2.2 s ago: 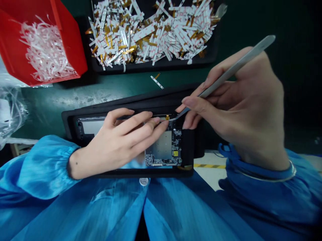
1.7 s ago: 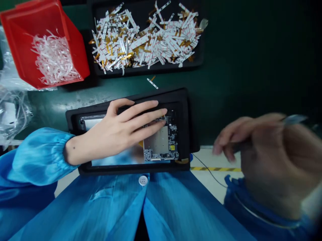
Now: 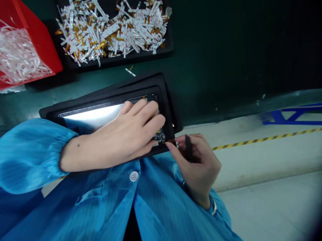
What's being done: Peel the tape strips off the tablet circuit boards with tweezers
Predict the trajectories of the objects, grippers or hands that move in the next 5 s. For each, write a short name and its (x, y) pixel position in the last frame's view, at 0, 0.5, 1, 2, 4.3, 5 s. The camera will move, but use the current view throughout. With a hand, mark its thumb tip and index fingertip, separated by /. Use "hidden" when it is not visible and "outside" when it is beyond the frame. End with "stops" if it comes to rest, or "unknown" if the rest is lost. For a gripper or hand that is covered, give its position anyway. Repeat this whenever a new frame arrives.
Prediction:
metal tweezers: (188, 146) (177, 160) (168, 161) (173, 147) hidden hidden
left hand: (155, 137)/(153, 130) (144, 146)/(155, 144) (136, 147)/(151, 141) (134, 149)/(147, 142) unknown
right hand: (169, 143)/(176, 144) (166, 150)/(163, 151) (164, 151)/(160, 146) (159, 144)/(162, 146) outside unknown

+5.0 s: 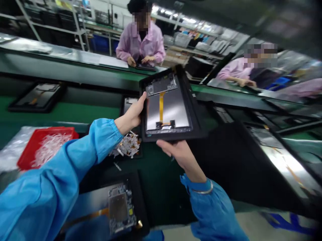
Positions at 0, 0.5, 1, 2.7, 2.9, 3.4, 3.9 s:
metal tweezers: hidden hidden (127, 129) (140, 185) (137, 189) hidden hidden
open tablet in black frame: (167, 107) (92, 226) (93, 221) (98, 218) (99, 221) (99, 219) (101, 217)
white strip with amber tab: hidden hidden (118, 135) (124, 184) (122, 186) (122, 185) (125, 186)
left hand: (145, 91)/(154, 105) (113, 189)/(108, 186) (112, 138)/(112, 138) unknown
right hand: (157, 141)/(168, 144) (122, 141)/(123, 142) (115, 135)/(121, 136) (130, 182)/(127, 183) (130, 185)/(123, 186) (131, 188)/(126, 185) unknown

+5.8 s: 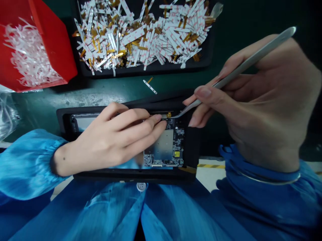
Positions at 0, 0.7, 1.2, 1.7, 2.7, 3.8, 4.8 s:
metal tweezers: (235, 72) (263, 77) (216, 186) (209, 199) (184, 206) (179, 200) (176, 186)
open tablet in black frame: (131, 143) (131, 145) (129, 148) (129, 148) (128, 143) (125, 141) (123, 137)
left hand: (143, 135)/(162, 126) (147, 131)/(165, 123) (146, 131)/(171, 125) (166, 111)/(165, 103) (180, 164)/(174, 160) (160, 173)/(158, 165) (153, 173)/(158, 164)
right hand: (194, 94)/(229, 73) (215, 90)/(249, 86) (188, 178)/(198, 174) (182, 174)/(190, 182) (174, 179)/(177, 182) (175, 179)/(174, 182) (173, 175)/(172, 174)

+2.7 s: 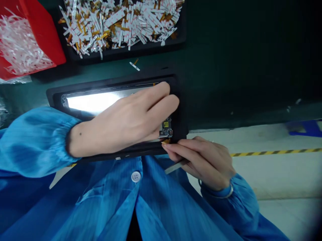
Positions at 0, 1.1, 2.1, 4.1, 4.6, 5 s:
metal tweezers: (177, 166) (171, 162) (168, 150) hidden hidden hidden
left hand: (166, 120)/(162, 122) (149, 131)/(148, 129) (144, 136)/(149, 132) unknown
right hand: (166, 146)/(168, 147) (167, 146)/(166, 146) (165, 143)/(163, 140) unknown

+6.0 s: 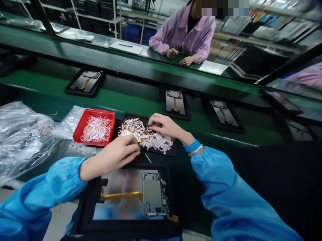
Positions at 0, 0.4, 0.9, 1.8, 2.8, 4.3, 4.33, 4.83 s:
metal tweezers: hidden (165, 124) (174, 132) (179, 150) (166, 174) (186, 166) (184, 160) (181, 157)
open tablet in black frame: (130, 197) (130, 197) (130, 197) (130, 197) (132, 191) (136, 190) stops
white strip with amber tab: hidden (153, 130) (155, 135) (160, 154) (153, 171) (159, 174) (160, 174) (162, 176)
left hand: (139, 150)/(139, 153) (154, 137)/(150, 135) (154, 139)/(147, 141) (158, 158)/(157, 161) (142, 170)/(149, 166) (156, 170)/(159, 171) (157, 170)/(160, 172) (160, 174)/(164, 169)
right hand: (149, 129)/(152, 128) (154, 128)/(156, 130) (161, 134)/(164, 134) (159, 158)/(161, 152) (165, 168)/(158, 168) (183, 157)/(182, 165) (181, 155)/(182, 163) (167, 166)/(177, 158)

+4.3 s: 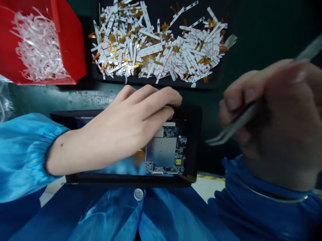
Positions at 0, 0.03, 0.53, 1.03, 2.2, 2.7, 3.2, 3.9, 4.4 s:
metal tweezers: (257, 107) (255, 91) (249, 81) (237, 90) hidden (205, 211) (186, 213) (207, 201) (186, 212)
open tablet in black frame: (130, 147) (130, 147) (132, 148) (128, 149) (126, 147) (126, 148) (122, 140) (120, 142) (118, 139)
left hand: (161, 121)/(169, 120) (164, 122)/(170, 121) (169, 128)/(179, 116) (153, 141)/(168, 136) (142, 138)/(170, 136) (179, 120)/(172, 111) (176, 172)/(179, 168) (160, 169)/(161, 169) (170, 179)/(159, 176)
right hand: (262, 78)/(236, 106) (251, 76)/(239, 99) (191, 112)/(226, 89) (196, 108)/(229, 91) (208, 180)/(203, 184) (182, 182)/(184, 189) (175, 179)/(177, 184) (188, 178)/(194, 185) (176, 179)/(175, 184)

